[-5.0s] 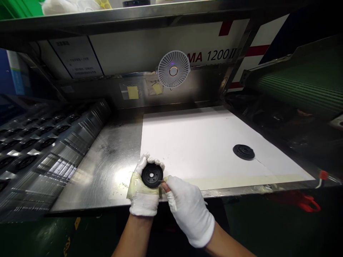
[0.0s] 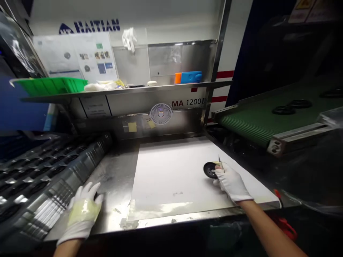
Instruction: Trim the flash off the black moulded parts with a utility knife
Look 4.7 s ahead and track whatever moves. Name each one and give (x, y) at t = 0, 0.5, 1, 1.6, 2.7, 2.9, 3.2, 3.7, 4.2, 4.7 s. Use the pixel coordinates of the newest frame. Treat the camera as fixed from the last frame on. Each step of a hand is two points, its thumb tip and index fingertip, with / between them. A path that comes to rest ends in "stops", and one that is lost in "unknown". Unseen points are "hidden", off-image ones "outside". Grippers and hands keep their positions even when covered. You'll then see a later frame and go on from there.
black round moulded part: (211, 170) (135, 232) (141, 197) (144, 192) stops
utility knife: (220, 162) (143, 207) (144, 183) (155, 190) (154, 195) (150, 199) (149, 198) (153, 193) stops
left hand: (104, 193)/(103, 185) (136, 210)/(141, 202) unknown
right hand: (214, 167)/(212, 166) (143, 215)/(140, 221) (143, 186)/(141, 183) (158, 191)/(161, 200) (156, 196)/(156, 204) (153, 199)/(152, 206) (152, 197)/(152, 204) (154, 195)/(156, 203) (156, 194)/(157, 201) (155, 196)/(155, 205)

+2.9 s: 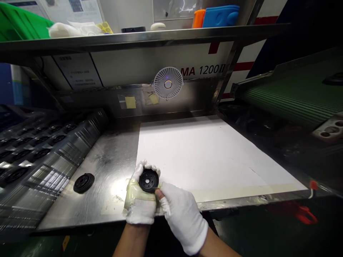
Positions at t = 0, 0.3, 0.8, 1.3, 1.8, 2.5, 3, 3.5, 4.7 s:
utility knife: (156, 188) (155, 189) (159, 183) (162, 180) (161, 182) (159, 187) (152, 196) (154, 191) (158, 185)
left hand: (144, 166)/(143, 164) (143, 168)/(146, 157) (144, 163)/(145, 162) (145, 168)/(146, 159) (143, 163)/(143, 164) (142, 164)/(143, 163) (142, 167)/(139, 164) (141, 167)/(140, 161) (144, 168)/(147, 159)
right hand: (160, 190)/(159, 196) (160, 189)/(159, 195) (162, 186)/(164, 194) (165, 184)/(165, 191) (163, 187)/(163, 195) (162, 189)/(161, 195) (159, 195)/(157, 202) (159, 193)/(157, 199) (162, 189)/(160, 194)

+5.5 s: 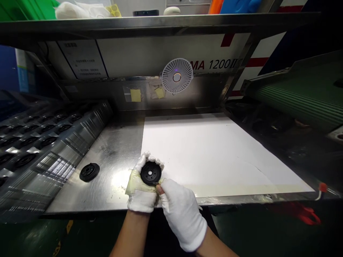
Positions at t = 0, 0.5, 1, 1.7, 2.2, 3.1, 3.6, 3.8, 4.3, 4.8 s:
black round moulded part: (151, 173) (153, 171) (153, 172) (151, 173) (155, 175) (161, 175) (160, 178) (163, 182) (163, 185) (166, 194)
utility knife: (156, 183) (156, 184) (157, 185) (172, 191) (177, 181) hidden hidden hidden (249, 188) (218, 180)
left hand: (147, 158)/(148, 155) (147, 156)/(148, 152) (148, 157)/(146, 153) (147, 159)/(148, 156) (153, 158)/(153, 157) (157, 159)/(159, 154) (153, 163)/(158, 154) (154, 173)/(158, 156) (159, 166)/(168, 166) (161, 172)/(173, 177)
right hand: (162, 186)/(161, 194) (162, 187)/(160, 194) (164, 186)/(163, 193) (163, 193)/(171, 200) (182, 184)/(179, 190) unknown

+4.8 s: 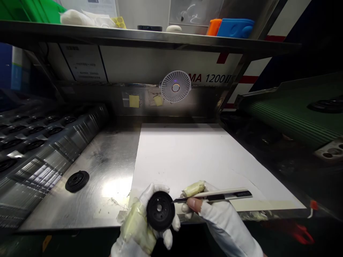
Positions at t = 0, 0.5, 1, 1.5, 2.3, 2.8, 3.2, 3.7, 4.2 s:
black round moulded part: (160, 210) (162, 201) (158, 202) (160, 209) (162, 217) stops
utility knife: (214, 197) (224, 199) (216, 200) (204, 199) (207, 205) stops
left hand: (156, 185)/(168, 190) (155, 188)/(168, 184) (154, 186)/(167, 187) (155, 187)/(172, 193) (155, 192)/(174, 198) (158, 194)/(178, 210) (160, 194)/(178, 204) (157, 192)/(175, 204) (157, 194)/(175, 204)
right hand: (189, 195)/(184, 197) (199, 196)/(196, 191) (186, 199)/(184, 199) (177, 198)/(180, 221) (173, 203)/(175, 235) (174, 209)/(181, 231) (177, 207)/(182, 228) (177, 207)/(181, 232) (178, 205)/(182, 232)

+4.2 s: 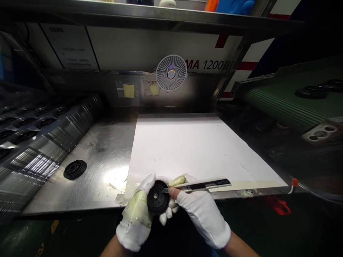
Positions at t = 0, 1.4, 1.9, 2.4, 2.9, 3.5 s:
black round moulded part: (158, 197) (159, 195) (160, 195) (162, 208) (165, 220) (161, 220)
utility knife: (197, 186) (200, 190) (202, 190) (204, 182) (197, 185) (204, 179)
left hand: (152, 177)/(169, 186) (164, 192)/(171, 180) (164, 193)/(171, 181) (168, 210)/(176, 196) (172, 218)/(180, 200) (170, 211)/(176, 204)
right hand: (170, 185)/(174, 208) (175, 185)/(181, 197) (176, 187)/(182, 206) (185, 186)/(190, 199) (176, 200)/(179, 195) (184, 188)/(187, 189)

